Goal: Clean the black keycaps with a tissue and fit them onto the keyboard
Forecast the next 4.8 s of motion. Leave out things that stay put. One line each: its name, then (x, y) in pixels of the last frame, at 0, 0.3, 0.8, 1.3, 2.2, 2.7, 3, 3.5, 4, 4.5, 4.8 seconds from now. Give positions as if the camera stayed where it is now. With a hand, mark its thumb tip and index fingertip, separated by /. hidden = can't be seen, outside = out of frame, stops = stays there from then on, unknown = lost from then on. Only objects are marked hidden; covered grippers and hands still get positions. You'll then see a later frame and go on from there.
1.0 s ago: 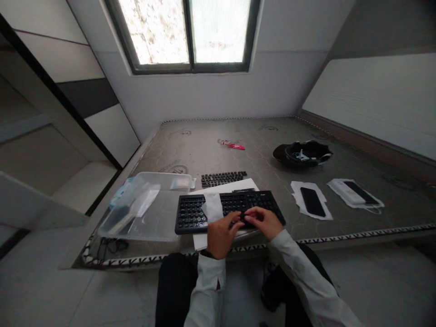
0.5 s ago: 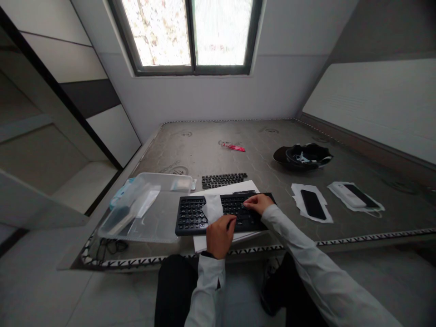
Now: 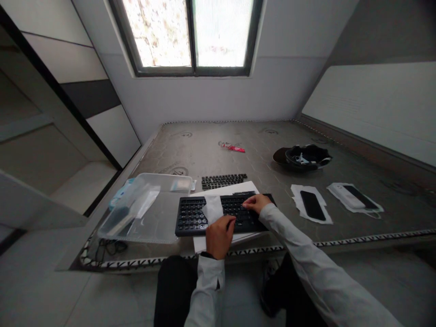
right hand: (244, 206)/(244, 205) (244, 207)/(244, 206) (244, 206)/(244, 205) (244, 207)/(245, 206) (247, 209)/(243, 207) (247, 208)/(245, 206) (247, 209)/(245, 206) (248, 220)/(242, 207) stops

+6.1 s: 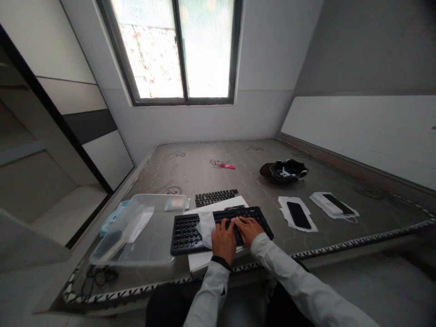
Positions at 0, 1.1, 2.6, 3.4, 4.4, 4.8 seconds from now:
black keycap: hidden hidden (237, 190) (239, 192) (228, 248) (223, 268)
left hand: (232, 232)/(235, 220) (233, 229)/(232, 217) (230, 229)/(230, 215) (229, 229)/(230, 215) (224, 254)/(224, 243) (225, 280)/(219, 264)
right hand: (240, 229)/(232, 220) (240, 228)/(236, 222) (239, 192)/(238, 190) (241, 194)/(240, 193) (235, 252)/(232, 247) (226, 278)/(220, 270)

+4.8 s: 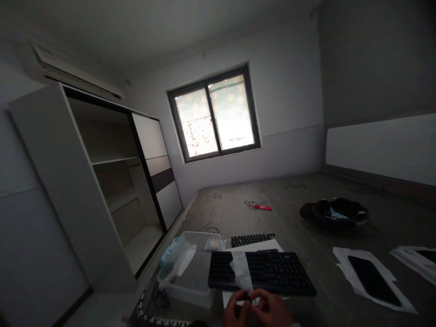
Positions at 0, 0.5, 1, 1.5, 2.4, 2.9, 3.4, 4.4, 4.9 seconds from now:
white tissue: (241, 270) (241, 270) (241, 270) (243, 270) (244, 300) (244, 297) (247, 295) (248, 301) (247, 309)
black keycap: (249, 296) (217, 278) (230, 284) (239, 286) (235, 302) (241, 298) (243, 296) (239, 305) hidden
left hand: (247, 300)/(246, 294) (226, 278)/(223, 274) (235, 281)/(234, 279) (239, 290)/(238, 285) (242, 301)/(244, 298) (240, 300)/(242, 295) (245, 302)/(245, 296) (244, 306)/(245, 300) (244, 304)/(245, 302)
right hand: (251, 307)/(247, 301) (251, 307)/(248, 306) (247, 291)/(245, 275) (244, 281)/(244, 285) (239, 298)/(243, 294) (245, 298)/(243, 292) (247, 293)/(248, 290) (246, 296)/(245, 295) (246, 295)/(245, 309)

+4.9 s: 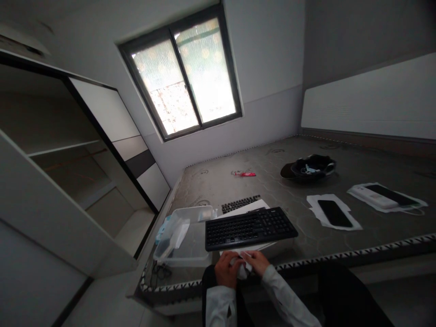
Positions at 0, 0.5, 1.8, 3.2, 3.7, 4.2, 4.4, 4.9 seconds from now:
white tissue: (243, 263) (246, 261) (244, 255) (238, 232) stops
black keycap: hidden hidden (233, 260) (221, 253) (227, 245) (240, 251) (244, 253) (249, 237)
left hand: (239, 260)/(240, 258) (241, 261)/(241, 260) (239, 257)/(239, 259) (223, 252)/(222, 248) (225, 251)/(226, 243) (236, 252)/(235, 247) (241, 253)/(238, 245) (238, 252)/(240, 249)
right hand: (241, 253)/(241, 263) (242, 253)/(242, 257) (240, 254)/(240, 252) (238, 227)/(239, 226) (240, 235)/(237, 228) (242, 254)/(239, 249) (247, 256)/(242, 250) (252, 239)/(247, 235)

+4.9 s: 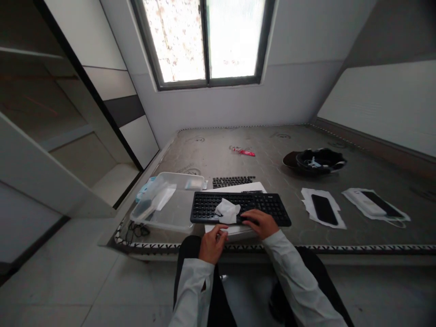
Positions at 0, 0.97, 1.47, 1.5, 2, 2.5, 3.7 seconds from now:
black keycap: (241, 219) (248, 199) (249, 199) (249, 199) (248, 199) hidden hidden
left hand: (226, 232)/(228, 228) (218, 235)/(223, 233) (219, 235)/(223, 234) (219, 235)/(224, 234) (219, 235)/(224, 235) (219, 236)/(224, 235) (223, 240)/(227, 240)
right hand: (244, 222)/(240, 217) (250, 202)/(248, 198) (251, 202)/(249, 199) (251, 202)/(249, 199) (250, 203)/(248, 199) (250, 203)/(247, 200) (259, 194)/(257, 194)

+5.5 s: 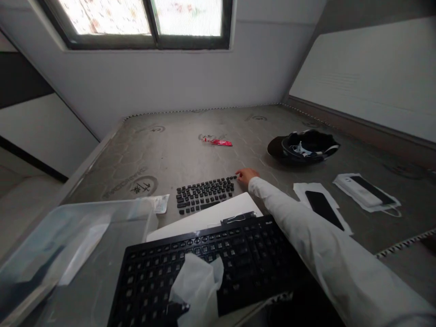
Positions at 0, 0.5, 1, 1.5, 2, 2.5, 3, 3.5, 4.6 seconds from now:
white tissue: (198, 286) (198, 286) (198, 286) (198, 286) (197, 287) outside outside outside outside
black keycap: (235, 177) (237, 176) (245, 176) outside outside outside outside hidden hidden
right hand: (238, 179)/(236, 175) (237, 176)/(238, 176) (245, 182)/(246, 178) outside outside outside outside outside outside

